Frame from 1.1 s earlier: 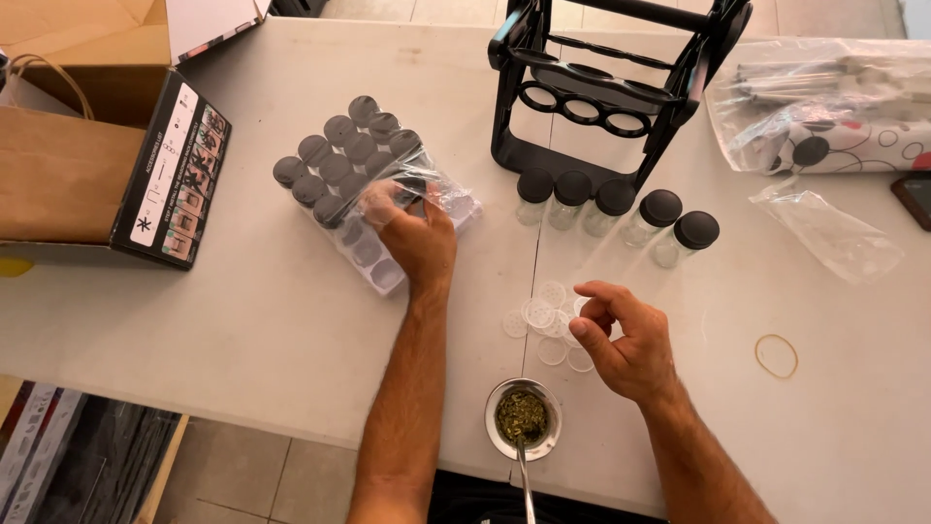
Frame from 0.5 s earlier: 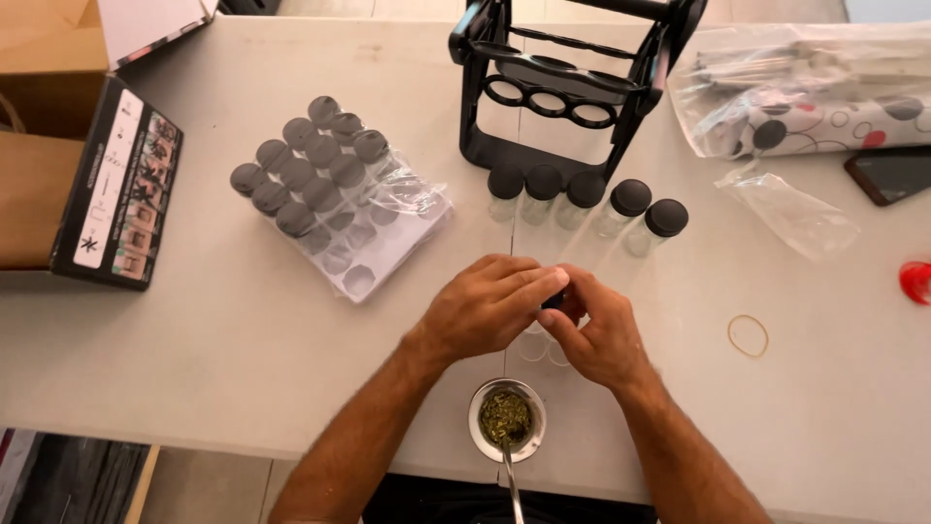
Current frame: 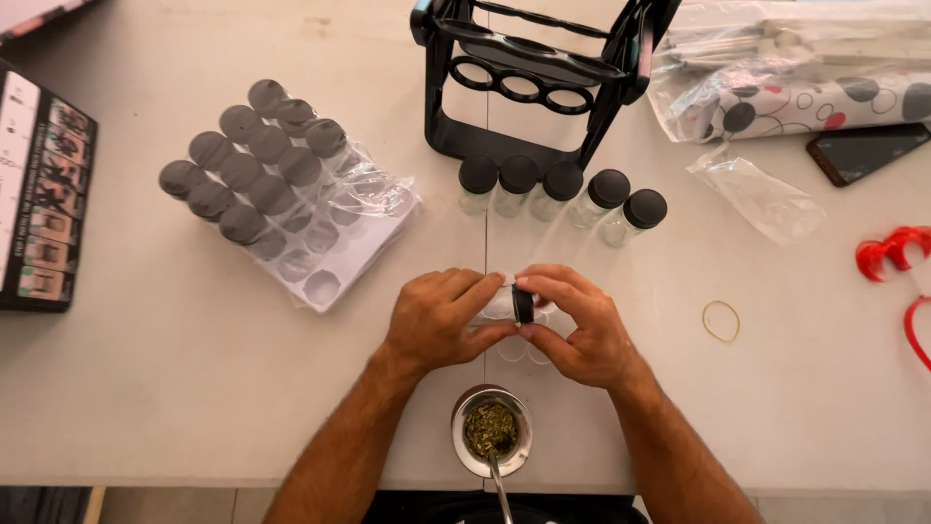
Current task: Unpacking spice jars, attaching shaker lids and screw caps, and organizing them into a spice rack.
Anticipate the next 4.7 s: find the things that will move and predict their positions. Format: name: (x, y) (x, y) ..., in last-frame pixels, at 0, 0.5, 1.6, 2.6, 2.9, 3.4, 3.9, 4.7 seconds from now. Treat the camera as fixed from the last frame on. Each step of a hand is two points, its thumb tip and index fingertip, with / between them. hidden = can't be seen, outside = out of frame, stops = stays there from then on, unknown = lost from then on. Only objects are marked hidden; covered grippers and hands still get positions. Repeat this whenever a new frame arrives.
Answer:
black screw cap: (522, 304) (528, 305) hidden (571, 304) (563, 312) (548, 320) (544, 329) (528, 330)
clear plastic shaker lid: hidden hidden (545, 297) (526, 292) (521, 291) (513, 285) (509, 285) (506, 277)
left hand: (519, 327)/(503, 280) (518, 332)/(506, 287) (516, 319)/(500, 274) (524, 331)/(517, 272) (519, 324)/(519, 265) (508, 312)/(513, 263) (510, 306)/(515, 269) (505, 293)/(513, 262)
right hand: (513, 329)/(517, 275) (515, 325)/(515, 282) (539, 313)/(541, 272) (533, 302)/(530, 284) (516, 329)/(524, 281) (492, 347)/(515, 275) (490, 352)/(518, 273) (499, 331)/(512, 265)

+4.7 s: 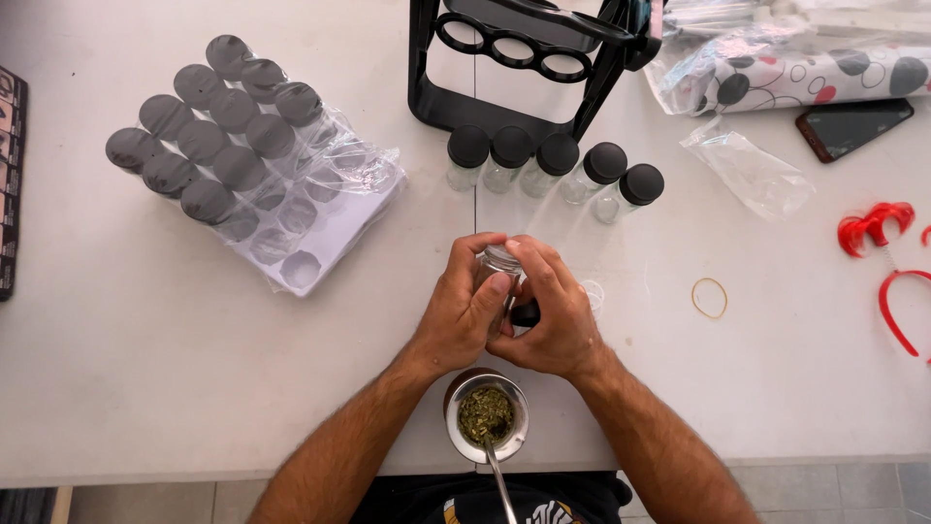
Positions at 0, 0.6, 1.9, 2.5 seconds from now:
clear glass spice jar: (496, 281) (498, 283) (508, 291) (515, 273)
black screw cap: (525, 313) (531, 320) (539, 318) (546, 308)
clear plastic shaker lid: (502, 258) (503, 259) (514, 264) (519, 236)
left hand: (502, 275)/(508, 241) (509, 280)/(507, 246) (530, 309)/(519, 239) (508, 294)/(499, 219)
right hand: (494, 314)/(508, 245) (499, 310)/(515, 248) (488, 319)/(523, 248) (488, 335)/(551, 226)

